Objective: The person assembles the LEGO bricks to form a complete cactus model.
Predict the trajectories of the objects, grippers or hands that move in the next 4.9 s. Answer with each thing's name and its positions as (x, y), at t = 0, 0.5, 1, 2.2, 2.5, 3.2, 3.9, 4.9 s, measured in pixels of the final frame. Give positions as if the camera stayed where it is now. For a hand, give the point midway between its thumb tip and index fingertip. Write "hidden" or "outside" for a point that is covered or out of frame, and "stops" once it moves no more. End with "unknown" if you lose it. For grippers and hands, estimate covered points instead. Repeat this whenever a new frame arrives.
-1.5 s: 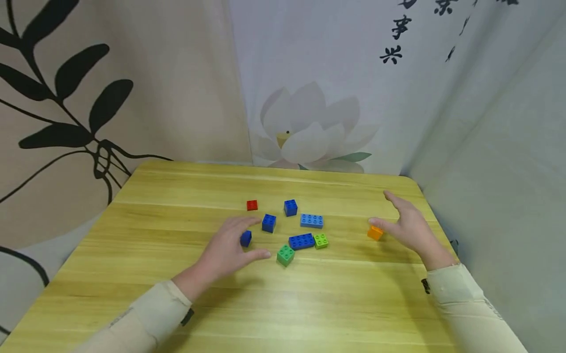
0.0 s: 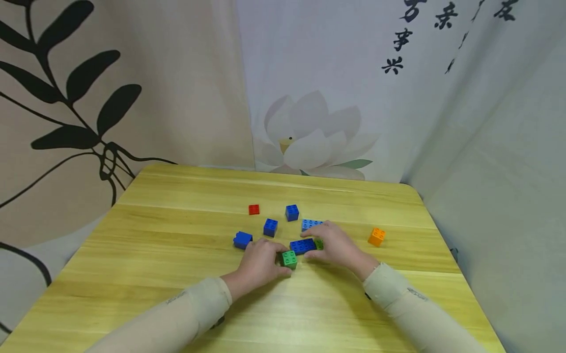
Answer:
right hand: (297, 246) (293, 248) (296, 242) (291, 256) (290, 257) (293, 252) (310, 247) (318, 245)

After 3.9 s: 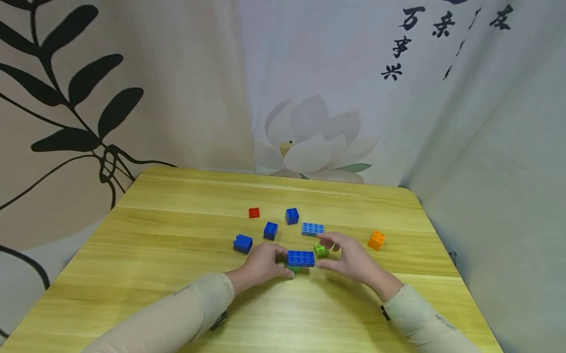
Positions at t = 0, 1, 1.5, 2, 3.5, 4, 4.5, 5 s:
lime green square brick: (321, 250) (321, 250) (321, 250) (320, 243) (296, 256) stops
left hand: (288, 267) (288, 267) (293, 261) (294, 261) (292, 264) (292, 265) (292, 265) (299, 241)
right hand: (311, 250) (318, 248) (315, 249) (313, 245) (290, 261) (294, 260) (294, 259) (301, 260)

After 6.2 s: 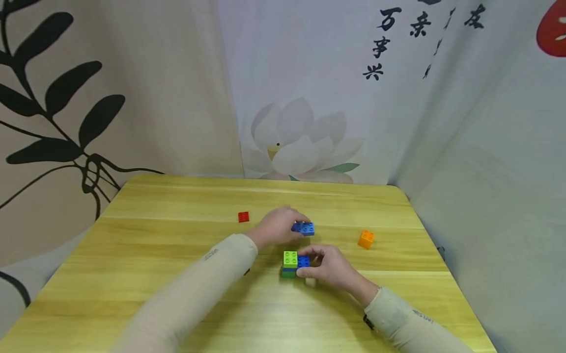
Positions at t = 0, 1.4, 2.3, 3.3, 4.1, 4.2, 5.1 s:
long light blue brick: (303, 227) (282, 255) (281, 256) (283, 254) stops
left hand: (301, 229) (281, 259) (280, 260) (217, 240) (222, 243) (223, 245) (228, 248)
right hand: (292, 263) (282, 264) (281, 263) (283, 259) stops

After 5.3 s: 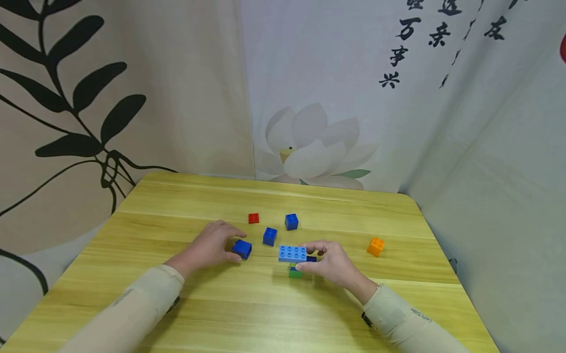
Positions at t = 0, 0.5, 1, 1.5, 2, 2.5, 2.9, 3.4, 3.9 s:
blue square brick: (242, 249) (243, 245) (257, 233) (268, 235) (279, 242) (283, 244) stops
left hand: (239, 249) (241, 245) (255, 233) (270, 236) (278, 244) (282, 245) (282, 245) (282, 243) (278, 254)

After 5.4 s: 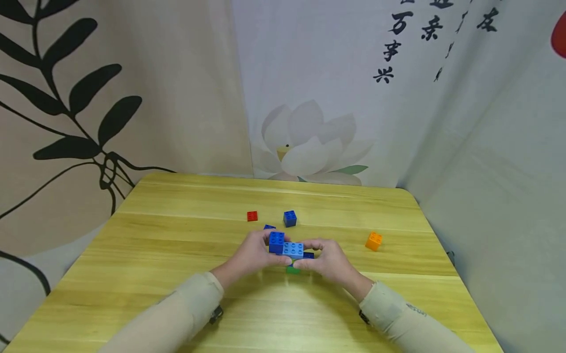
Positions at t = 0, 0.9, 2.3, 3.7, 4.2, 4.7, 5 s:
blue square brick: (290, 219) (290, 219) (290, 219) hidden (340, 229) stops
small red brick: (252, 216) (252, 216) (252, 216) hidden (328, 247) (315, 253) (314, 255)
right hand: (289, 255) (329, 238) (305, 204) (279, 233) (319, 247) (307, 256) (305, 258)

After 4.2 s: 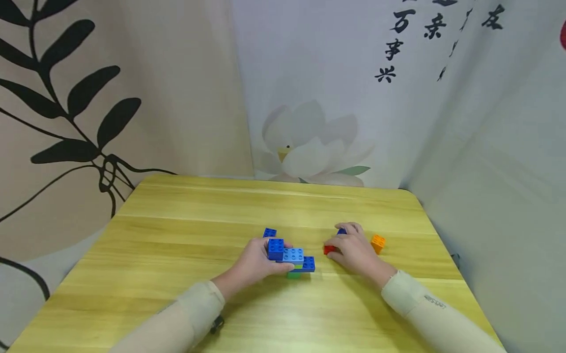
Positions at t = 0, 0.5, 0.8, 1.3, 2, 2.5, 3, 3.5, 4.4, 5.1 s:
small red brick: (329, 250) (316, 257) (314, 259) (314, 261) (313, 262) (314, 260) (315, 261) (315, 261) (314, 265) hidden
orange square brick: (378, 243) (378, 243) (378, 243) (378, 243) (378, 243) (378, 243) (378, 243) (375, 244) (318, 254) (317, 255)
left hand: (288, 258) (287, 258) (287, 257) (286, 257) (285, 255) (280, 249) stops
right hand: (320, 250) (307, 260) (306, 262) (306, 262) (304, 264) (307, 261) (372, 233) (369, 241) (314, 251) (309, 253)

